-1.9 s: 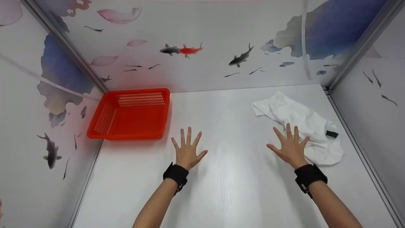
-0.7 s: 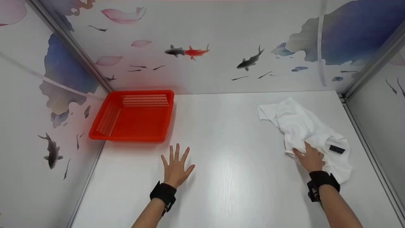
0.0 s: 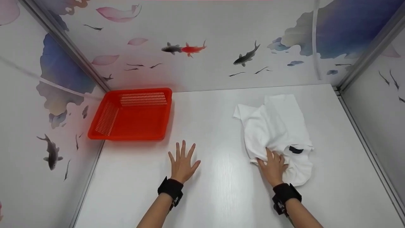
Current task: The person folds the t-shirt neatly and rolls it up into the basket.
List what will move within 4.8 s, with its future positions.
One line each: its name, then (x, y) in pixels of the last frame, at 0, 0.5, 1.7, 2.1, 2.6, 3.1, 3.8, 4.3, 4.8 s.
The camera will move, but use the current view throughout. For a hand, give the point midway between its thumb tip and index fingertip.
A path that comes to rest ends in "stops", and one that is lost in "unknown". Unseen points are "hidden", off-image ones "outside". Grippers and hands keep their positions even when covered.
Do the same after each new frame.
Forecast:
white t-shirt: (277, 133) (252, 143) (241, 150) (242, 151) (247, 150) (252, 143) (253, 139) (252, 140) (250, 137)
right hand: (264, 154) (241, 166) (271, 137) (272, 135) (295, 129) (305, 111) (300, 114) (290, 112) (272, 115)

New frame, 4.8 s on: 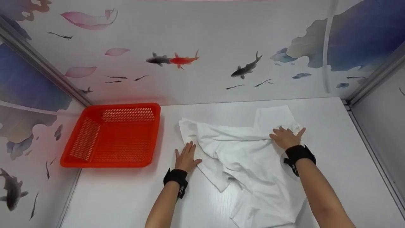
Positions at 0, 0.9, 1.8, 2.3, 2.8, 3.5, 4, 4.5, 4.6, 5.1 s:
white t-shirt: (250, 160) (244, 155) (245, 159) (250, 173) (252, 177) (252, 178) (253, 178) (253, 179) (252, 178) (253, 171)
left hand: (201, 153) (184, 154) (182, 188) (173, 206) (175, 214) (178, 223) (177, 227) (176, 223) (175, 221) (174, 196)
right hand: (274, 133) (295, 138) (303, 212) (329, 210) (333, 216) outside outside outside outside (335, 210)

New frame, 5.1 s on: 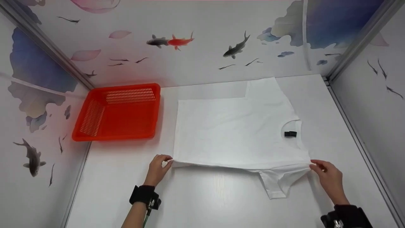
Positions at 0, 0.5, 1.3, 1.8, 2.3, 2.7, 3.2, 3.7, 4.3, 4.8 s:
white t-shirt: (244, 136) (243, 130) (243, 128) (242, 128) (242, 129) (242, 129) (242, 129) (241, 128) stops
left hand: (176, 161) (178, 145) (181, 143) (198, 141) (256, 160) (268, 171) (269, 164) (263, 131) (260, 122) (243, 128)
right hand: (312, 163) (306, 145) (299, 138) (297, 145) (280, 152) (275, 152) (280, 150) (291, 125) (288, 116) (287, 125)

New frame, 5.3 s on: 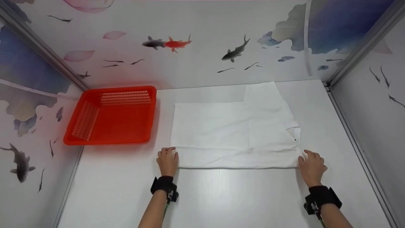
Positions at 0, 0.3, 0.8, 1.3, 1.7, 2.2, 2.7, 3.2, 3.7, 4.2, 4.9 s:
white t-shirt: (240, 132) (240, 132) (238, 138) (237, 146) (236, 146) (236, 146) (233, 147) (233, 148) (232, 147) (234, 153) (233, 158)
left hand: (181, 151) (176, 162) (173, 171) (170, 179) (173, 151) (175, 124) (178, 119) (177, 119) (174, 118) (173, 129) (172, 145)
right hand: (304, 155) (304, 160) (302, 167) (305, 175) (300, 149) (285, 120) (281, 111) (282, 114) (282, 111) (290, 122) (293, 144)

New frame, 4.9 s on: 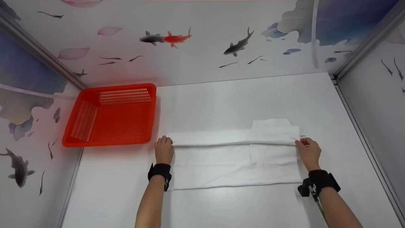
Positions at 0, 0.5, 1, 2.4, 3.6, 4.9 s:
white t-shirt: (237, 156) (238, 157) (237, 157) (241, 159) (238, 159) (237, 147)
left hand: (174, 144) (177, 149) (227, 132) (263, 148) (208, 156) (206, 171)
right hand: (300, 142) (299, 145) (297, 127) (302, 158) (279, 175) (261, 139)

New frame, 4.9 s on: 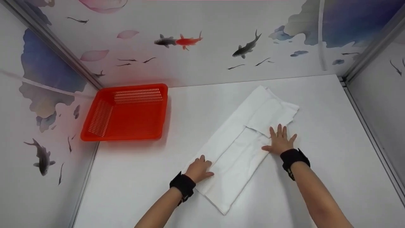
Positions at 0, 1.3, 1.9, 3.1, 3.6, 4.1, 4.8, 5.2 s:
white t-shirt: (244, 146) (242, 144) (244, 144) (242, 145) (241, 139) (241, 136) stops
left hand: (214, 168) (230, 158) (229, 170) (222, 198) (222, 179) (220, 161) (219, 160) (224, 175)
right hand: (269, 139) (256, 135) (265, 158) (279, 199) (277, 180) (272, 161) (272, 157) (273, 174)

